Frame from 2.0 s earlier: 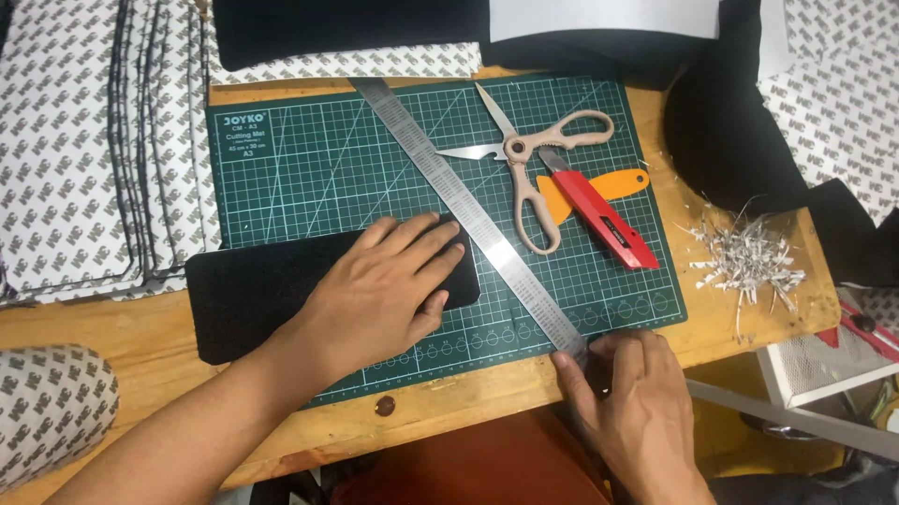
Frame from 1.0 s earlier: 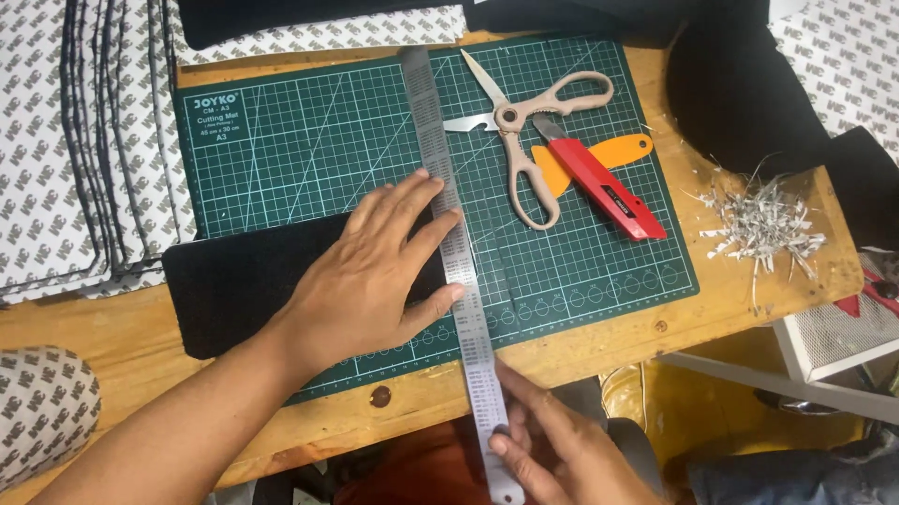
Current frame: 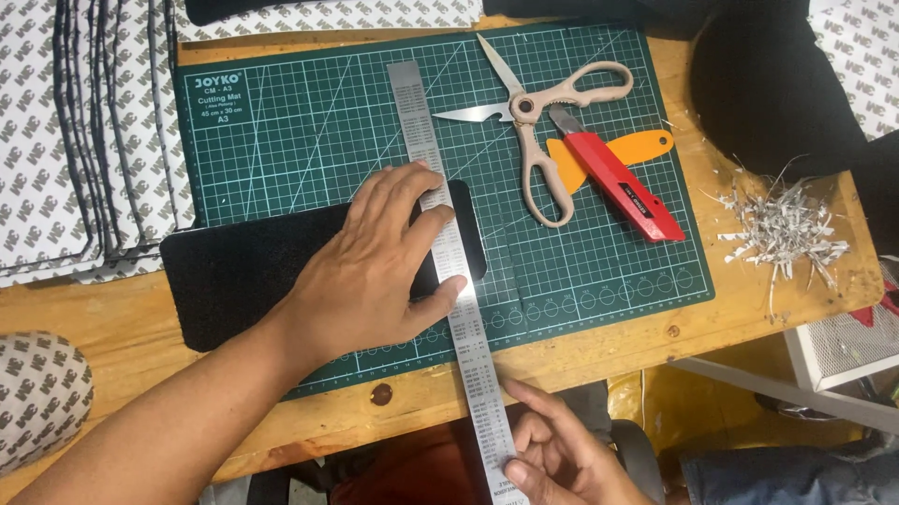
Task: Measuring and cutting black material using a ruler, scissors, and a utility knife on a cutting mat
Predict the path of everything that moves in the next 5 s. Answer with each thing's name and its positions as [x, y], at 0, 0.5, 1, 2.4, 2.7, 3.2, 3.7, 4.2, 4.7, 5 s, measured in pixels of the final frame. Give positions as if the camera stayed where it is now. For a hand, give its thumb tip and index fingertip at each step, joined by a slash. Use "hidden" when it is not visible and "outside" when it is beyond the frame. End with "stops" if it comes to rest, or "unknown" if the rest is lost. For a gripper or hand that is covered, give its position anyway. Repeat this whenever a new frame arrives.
steel ruler: [452, 278] [461, 274] [467, 274] [470, 262] stops
left hand: [464, 284]/[449, 218] [475, 286]/[460, 213] [480, 295]/[469, 221] [477, 290]/[472, 213] stops
right hand: [509, 471]/[506, 380] [514, 464]/[511, 387] [510, 467]/[505, 386] [518, 461]/[513, 385] [519, 459]/[513, 386] [518, 456]/[512, 386] [519, 457]/[513, 386] [518, 455]/[511, 386] [520, 454]/[512, 385] [599, 367]/[603, 326]

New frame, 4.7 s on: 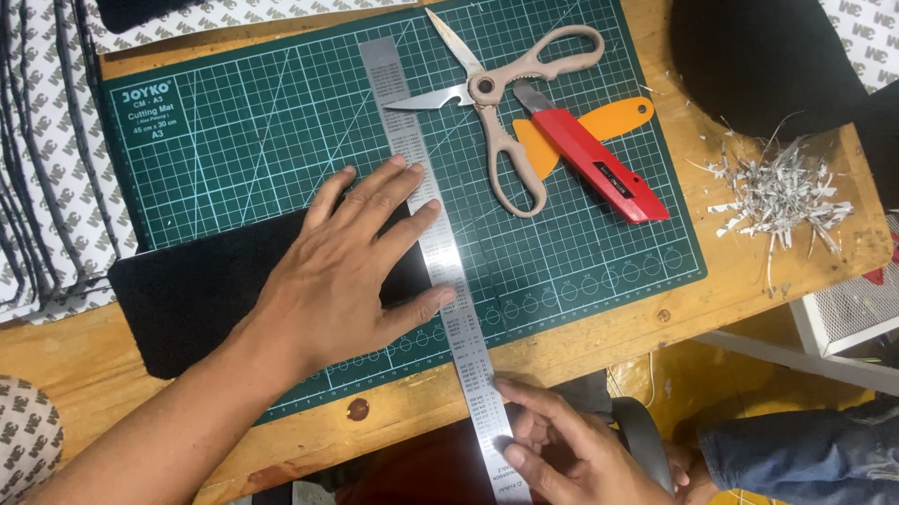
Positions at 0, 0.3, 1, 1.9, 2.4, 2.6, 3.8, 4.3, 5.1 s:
red utility knife: [593, 157] [593, 157] [593, 159] [474, 258] [468, 254] [466, 255] [474, 292] [489, 331] [471, 262]
right hand: [508, 456]/[497, 384] [582, 364]/[583, 321] [604, 200]/[612, 138] [479, 312]/[488, 232] [474, 306]/[481, 226] [472, 306]/[479, 225] [476, 346]/[479, 270] [490, 396]/[496, 319] [472, 313]/[487, 229]

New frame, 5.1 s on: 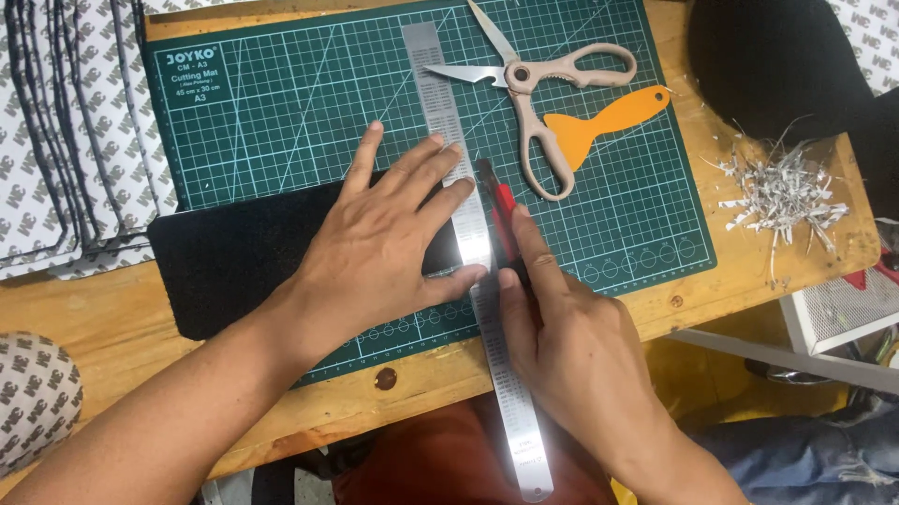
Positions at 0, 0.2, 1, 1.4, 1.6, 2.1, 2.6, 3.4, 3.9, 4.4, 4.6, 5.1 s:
red utility knife: [511, 234] [505, 232] [500, 227] [501, 238] [509, 268] [524, 313] [582, 314] [618, 177] stops
left hand: [486, 276]/[471, 181] [485, 277]/[468, 180] [482, 276]/[470, 181] [487, 277]/[470, 179] [486, 277]/[469, 182] [485, 275]/[467, 182] [486, 277]/[471, 175] [461, 271]/[451, 201] [460, 268]/[458, 189] [467, 259]/[456, 189] [456, 231]/[448, 182] [421, 202]/[403, 158]
right hand: [506, 287]/[523, 208] [498, 286]/[515, 207] [494, 276]/[508, 199] [492, 293]/[503, 218] [501, 327]/[511, 247] [513, 381]/[526, 300] [583, 386]/[596, 312] [634, 208]/[648, 175] [496, 213]/[496, 190] [824, 217]/[872, 154] [800, 209]/[802, 194] [489, 346]/[497, 275]

